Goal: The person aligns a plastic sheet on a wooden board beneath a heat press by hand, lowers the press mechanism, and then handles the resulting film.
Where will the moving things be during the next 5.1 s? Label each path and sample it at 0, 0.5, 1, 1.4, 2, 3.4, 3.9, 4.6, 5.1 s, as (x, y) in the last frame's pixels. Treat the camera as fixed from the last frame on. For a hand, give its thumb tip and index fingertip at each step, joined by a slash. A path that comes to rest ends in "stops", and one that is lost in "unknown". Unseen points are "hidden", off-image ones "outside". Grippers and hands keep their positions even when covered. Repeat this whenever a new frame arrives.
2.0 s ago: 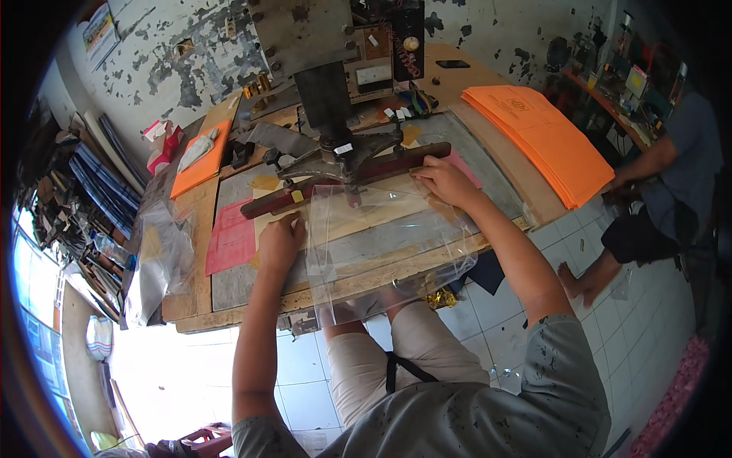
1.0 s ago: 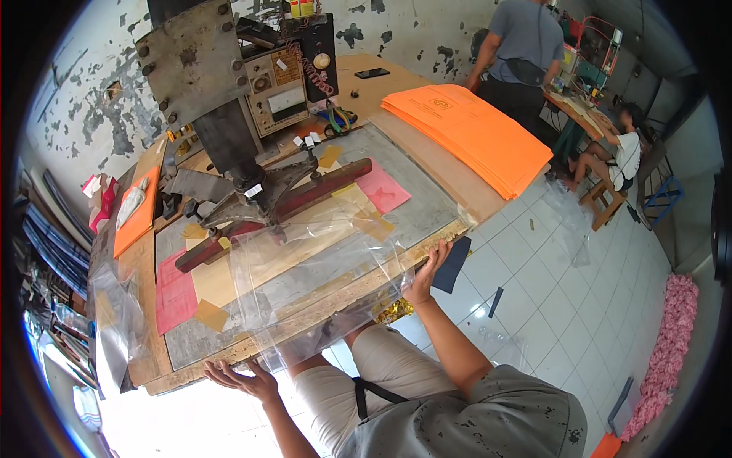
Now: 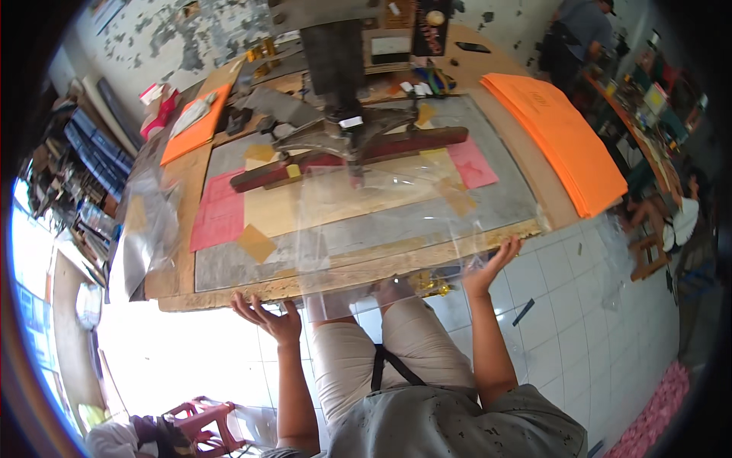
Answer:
clear plastic sheet: (387, 235) (387, 235) (387, 235) (387, 235) (387, 235) (387, 235) (385, 228) (404, 313) (397, 333)

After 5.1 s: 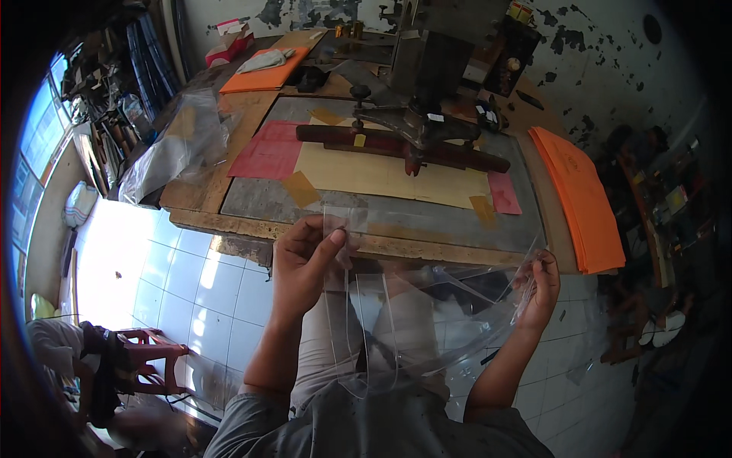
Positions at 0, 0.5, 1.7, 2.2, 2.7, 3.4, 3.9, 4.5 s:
clear plastic sheet: (423, 298) (410, 303) (434, 301) (421, 288) (413, 290) (413, 315) (409, 312) (414, 299)
left hand: (339, 232)/(342, 222) (331, 236)/(337, 232) (315, 194)/(333, 204) (300, 189)/(314, 205) (311, 210)/(305, 209) (415, 283)/(413, 275) (411, 260)/(405, 251) (410, 300)/(402, 267)
right hand: (539, 260)/(536, 251) (520, 261)/(519, 247) (576, 272)/(578, 254) (554, 281)/(560, 253) (523, 289)/(533, 265) (460, 316)/(475, 297) (463, 306)/(476, 285) (466, 291)/(480, 268)

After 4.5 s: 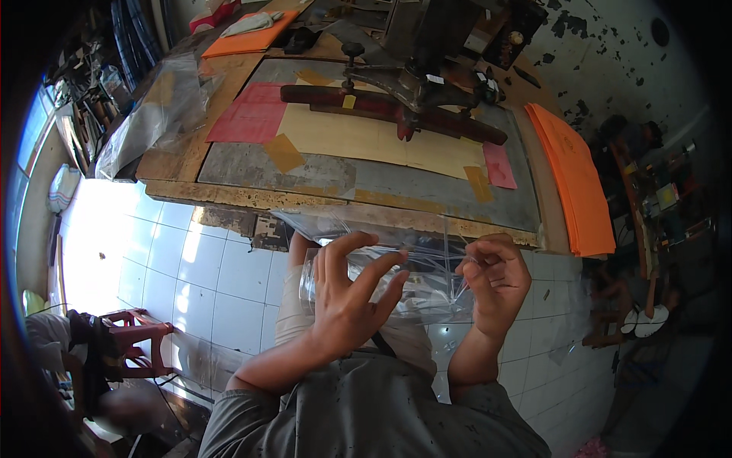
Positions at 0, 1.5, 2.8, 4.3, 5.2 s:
clear plastic sheet: (406, 275) (406, 317) (400, 235) (392, 227) (405, 232)
left hand: (402, 275)/(394, 239) (422, 284)/(419, 269) (350, 187)/(342, 174) (304, 171)/(311, 169) (311, 168)/(321, 166)
right hand: (463, 267)/(479, 244) (429, 282)/(437, 263) (498, 196)/(491, 193) (478, 203)/(476, 198) (509, 198)/(502, 196)

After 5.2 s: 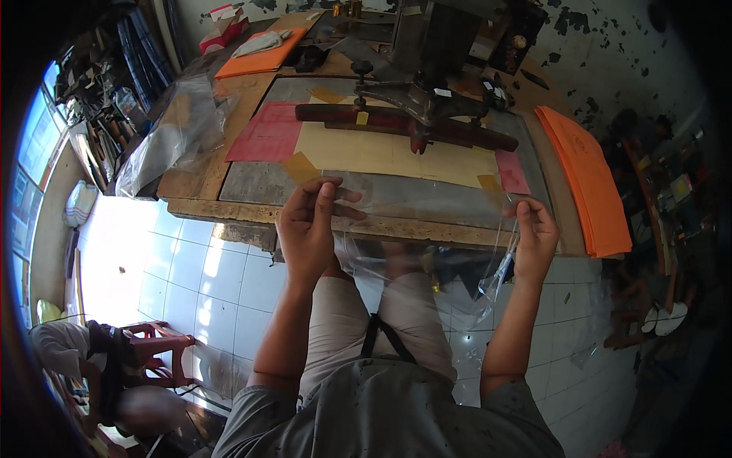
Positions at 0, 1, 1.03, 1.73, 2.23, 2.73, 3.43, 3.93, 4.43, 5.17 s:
clear plastic sheet: (421, 243) (432, 245) (431, 246) (430, 267) (435, 264) (438, 279) (438, 268) (440, 259) (450, 245) (455, 241)
left hand: (329, 186)/(338, 183) (330, 178)/(338, 176) (328, 178)/(337, 176) (317, 180)/(328, 179) (321, 179)/(331, 179) (325, 179)/(334, 179) (327, 175)/(338, 178) (326, 176)/(338, 178) (354, 167)/(366, 171) (368, 160)/(383, 160)
right hand: (521, 204)/(515, 202) (528, 204)/(522, 201) (527, 204)/(521, 202) (501, 246)/(498, 227) (499, 258)/(505, 250) (512, 241)/(514, 241) (520, 236)/(523, 226) (518, 233)/(514, 229) (536, 217)/(530, 220) (552, 209)/(546, 208)

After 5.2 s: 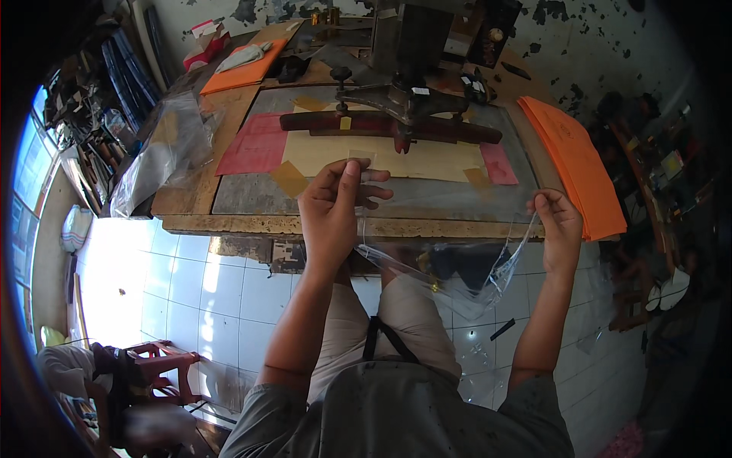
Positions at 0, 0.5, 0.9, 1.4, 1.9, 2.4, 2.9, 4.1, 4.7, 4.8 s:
clear plastic sheet: (444, 235) (442, 239) (444, 237) (446, 237) (429, 240) (437, 239) (439, 241) (409, 245) (409, 257) (409, 257)
left hand: (352, 163)/(366, 162) (332, 157)/(348, 157) (326, 158)/(343, 158) (323, 161)/(340, 160) (312, 162)/(329, 163) (312, 165)/(330, 165) (329, 166)/(348, 165) (298, 163)/(316, 162) stops
right hand: (539, 195)/(533, 195) (542, 189)/(537, 187) (544, 186)/(535, 185) (546, 181)/(536, 186) (516, 196)/(515, 191) (528, 185)/(519, 186) (535, 181)/(526, 181) (501, 220)/(501, 209) (491, 236)/(502, 230) (494, 224)/(503, 223)

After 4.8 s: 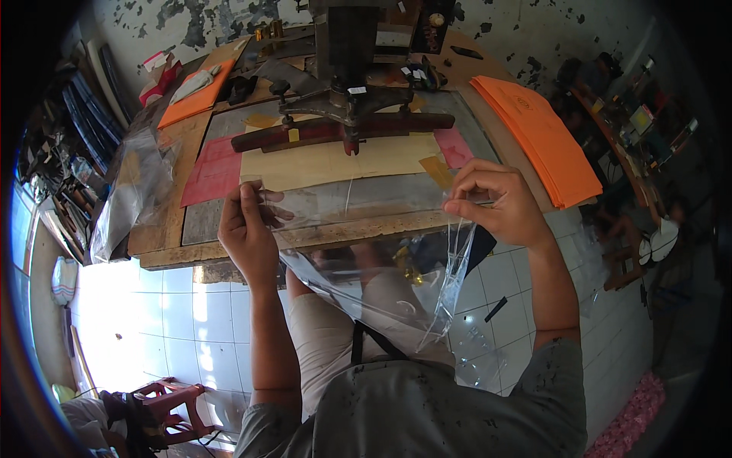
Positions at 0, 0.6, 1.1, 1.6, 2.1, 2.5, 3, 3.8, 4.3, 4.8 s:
clear plastic sheet: (368, 258) (374, 246) (375, 231) (374, 229) (381, 231) (387, 236) (383, 235) (372, 237) stops
left hand: (245, 187)/(262, 182) (240, 189)/(258, 186) (240, 193)/(257, 188) (238, 194)/(256, 187) (242, 193)/(262, 190) (264, 185)/(282, 181) (271, 179)/(287, 176) (283, 166)/(284, 174) (286, 171)/(283, 177) (286, 177)/(285, 178)
right hand: (451, 211)/(460, 208) (461, 184)/(461, 180) (466, 168)/(459, 169) (465, 162)/(458, 165) (470, 156)/(462, 160) (480, 152)/(473, 157) (469, 150)/(463, 156) (416, 154)/(416, 158) (412, 161)/(417, 159) (413, 161)/(417, 157)

